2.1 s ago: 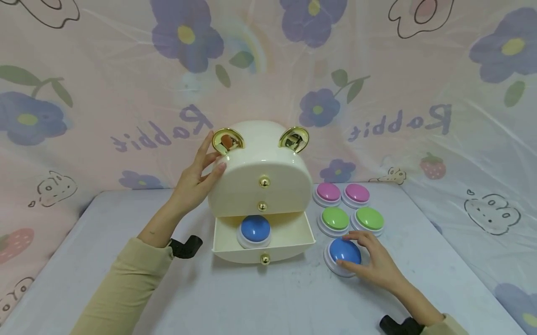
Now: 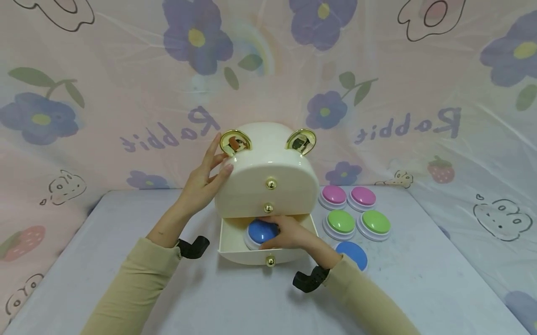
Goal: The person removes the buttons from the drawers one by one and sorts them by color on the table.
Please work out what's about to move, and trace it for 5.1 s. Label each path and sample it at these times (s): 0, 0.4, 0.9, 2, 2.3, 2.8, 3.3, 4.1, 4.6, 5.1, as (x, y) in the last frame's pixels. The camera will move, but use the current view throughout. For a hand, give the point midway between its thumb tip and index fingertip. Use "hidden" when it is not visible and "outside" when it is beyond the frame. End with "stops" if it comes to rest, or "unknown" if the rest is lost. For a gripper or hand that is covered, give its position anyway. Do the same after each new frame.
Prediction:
blue button with white base: (262, 234) (267, 234) (278, 233) (296, 229) (305, 229) (329, 228) (353, 232) (375, 243) (386, 249) (391, 254)
right hand: (260, 234) (265, 235) (276, 230) (297, 226) (307, 226) (332, 227) (354, 229) (378, 239) (390, 244) (394, 250)

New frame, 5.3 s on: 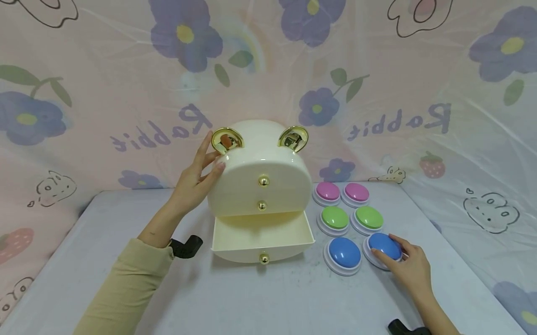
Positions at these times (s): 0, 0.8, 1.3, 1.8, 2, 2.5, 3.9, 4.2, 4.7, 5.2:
cream drawer with gold knob: (263, 242) (263, 242) (263, 242) (263, 242) (263, 242) (263, 242) (263, 238) (263, 234) (261, 227) (259, 222)
right hand: (387, 245) (369, 236) (333, 232) (313, 239) (302, 245) (281, 263) (264, 259) (265, 250) (263, 236) (262, 227)

